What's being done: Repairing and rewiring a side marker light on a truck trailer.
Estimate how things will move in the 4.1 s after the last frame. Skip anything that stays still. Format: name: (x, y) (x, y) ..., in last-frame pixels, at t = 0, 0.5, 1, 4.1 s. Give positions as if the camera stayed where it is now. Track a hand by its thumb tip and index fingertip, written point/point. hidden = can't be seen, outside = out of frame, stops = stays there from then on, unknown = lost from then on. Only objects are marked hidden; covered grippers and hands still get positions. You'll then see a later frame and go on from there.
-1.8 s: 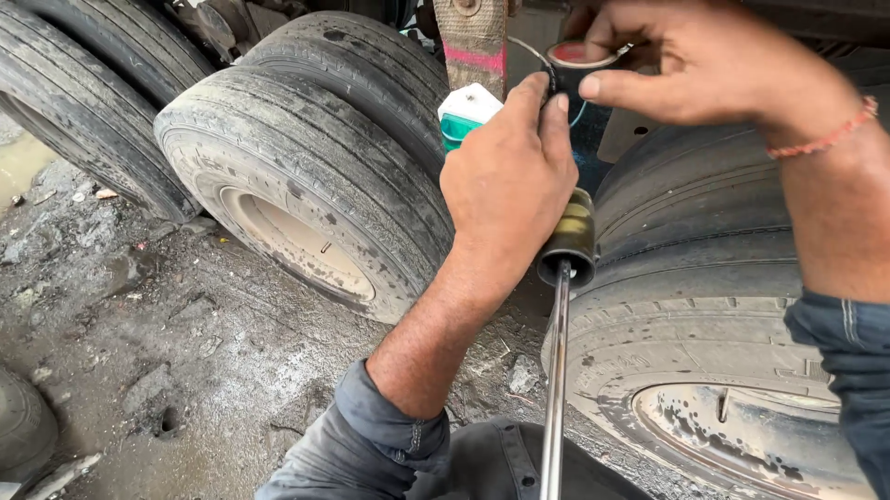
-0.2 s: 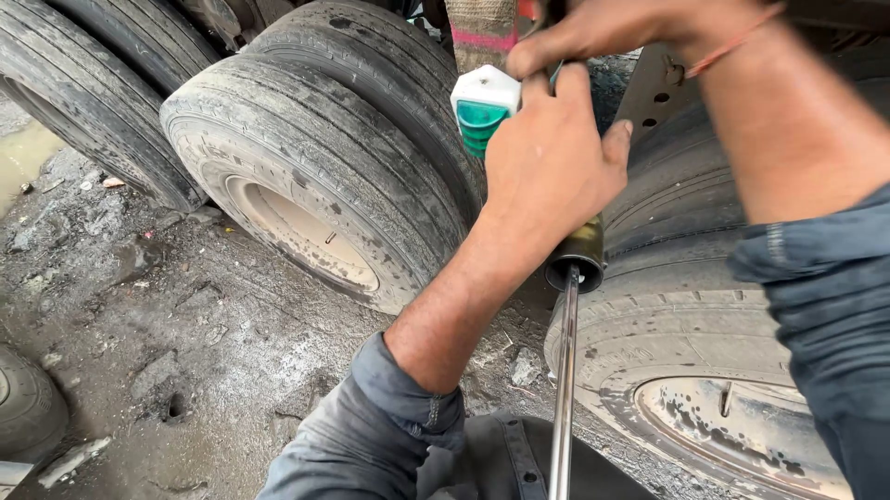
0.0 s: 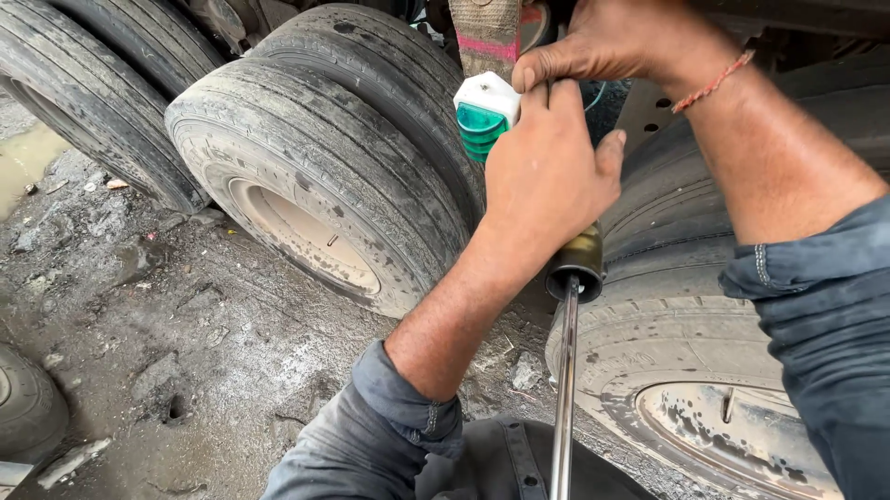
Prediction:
black electrical tape roll: (534, 24) (563, 35) (598, 48) (575, 104)
green and white side marker light: (485, 115) (485, 115) (472, 112) (494, 147)
left hand: (621, 139)/(563, 81) (597, 137)/(562, 77) (569, 82)/(555, 78) (557, 34)/(558, 27)
right hand: (521, 86)/(521, 30) (524, 62)/(526, 55) (597, 77)/(593, 40) (599, 145)/(590, 108)

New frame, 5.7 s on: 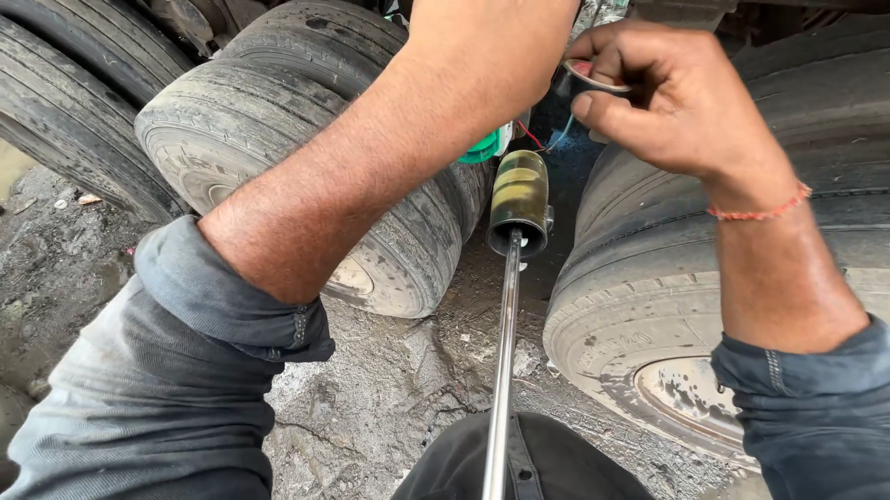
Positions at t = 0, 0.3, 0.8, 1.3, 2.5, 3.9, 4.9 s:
black electrical tape roll: (595, 78) (549, 106) (569, 56) hidden (553, 104) hidden (572, 116)
left hand: (537, 36)/(542, 16) (544, 45)/(533, 15) (557, 33)/(551, 13) unknown
right hand: (580, 104)/(605, 102) (576, 141)/(560, 89) (569, 75)/(554, 15) (515, 71)/(519, 28) (562, 148)/(561, 101) (517, 61)/(517, 40) (530, 137)/(557, 70)

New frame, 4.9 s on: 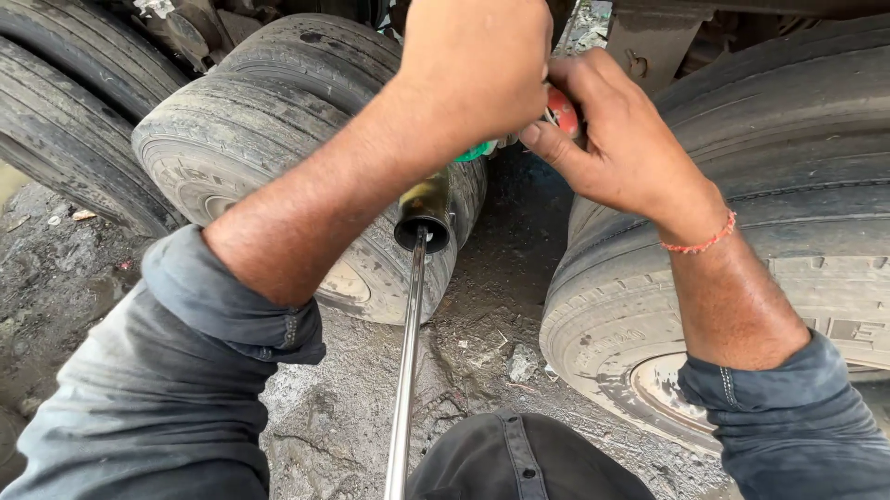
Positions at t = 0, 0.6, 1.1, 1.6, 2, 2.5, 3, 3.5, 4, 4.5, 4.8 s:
black electrical tape roll: (559, 115) (591, 199) (544, 211) (606, 219) (597, 242) (568, 271) (601, 223) (570, 193) (569, 170) (546, 184) (552, 174)
green and white side marker light: (476, 149) (467, 117) (462, 98) (461, 98) (458, 115) (458, 115) (458, 115) (457, 112) (452, 97) stops
blue electrical wire: (559, 111) (559, 111) (559, 119) (595, 136) (586, 141) (570, 146) (578, 138) (548, 122) (531, 92) (520, 92) (518, 91)
left hand: (535, 78)/(523, 53) (537, 80)/(535, 55) (514, 177)/(508, 158) (520, 161)/(519, 151) (569, 237)/(582, 190) (572, 195)/(568, 196) (521, 177)/(540, 144) (523, 190)/(500, 167) (525, 156)/(523, 127) (509, 159)/(512, 116) (516, 162)/(519, 101)
right hand: (520, 135)/(544, 73) (591, 161)/(575, 166) (546, 177)/(541, 176) (572, 199)/(572, 191) (572, 225)/(572, 223) (567, 239)/(558, 233) (565, 208)/(567, 200) (542, 176)/(545, 171) (541, 148)/(541, 139) (522, 159)/(521, 151) (517, 151)/(518, 150)

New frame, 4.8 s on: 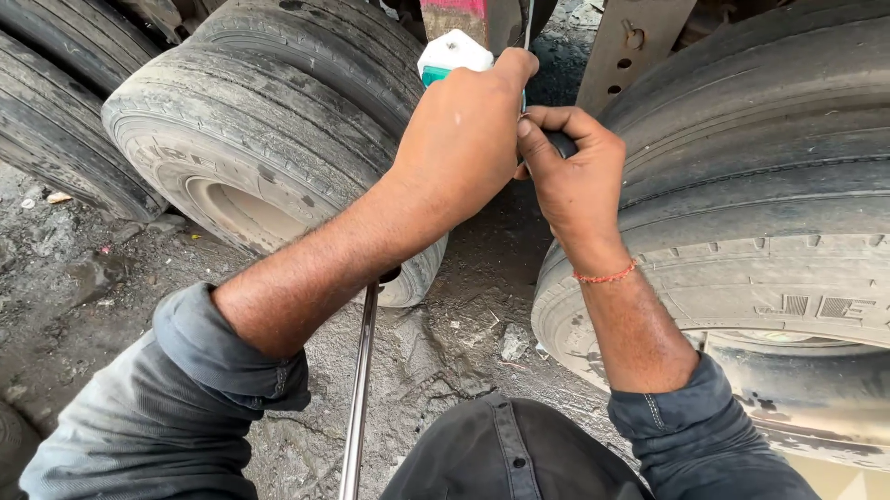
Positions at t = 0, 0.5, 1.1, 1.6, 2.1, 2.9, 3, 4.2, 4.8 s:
black electrical tape roll: (556, 147) (552, 153) (541, 175) (556, 165) (556, 169) (554, 147) (553, 148) (531, 179) (558, 154)
blue electrical wire: (527, 49) (529, 31) (531, 71) (532, 66) (529, 68) (526, 69) (525, 70) (534, 68) (536, 62)
left hand: (518, 133)/(523, 65) (523, 126)/(528, 59) (520, 109)/(516, 64) (519, 110)/(510, 58) (522, 109)/(522, 83) (522, 119)/(520, 65) (522, 119)/(519, 63) (519, 109)/(515, 67) (518, 105)/(516, 58)
right hand: (519, 122)/(519, 121) (528, 115)/(522, 126) (543, 113)/(521, 127) (533, 136)/(549, 114) (524, 146)/(526, 136) (515, 125)/(521, 121) (513, 127)/(520, 125) (537, 122)/(512, 136) (527, 118)/(535, 122)

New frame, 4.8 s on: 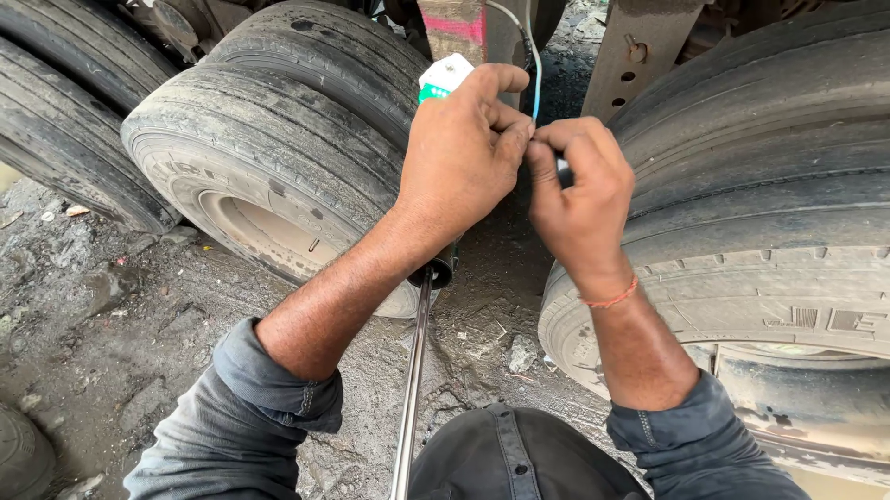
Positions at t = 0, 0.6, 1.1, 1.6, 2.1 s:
right hand: (530, 136)/(539, 140) (539, 153)/(551, 152) (526, 141)/(534, 140) (522, 156)/(526, 153) (535, 133)/(536, 140)

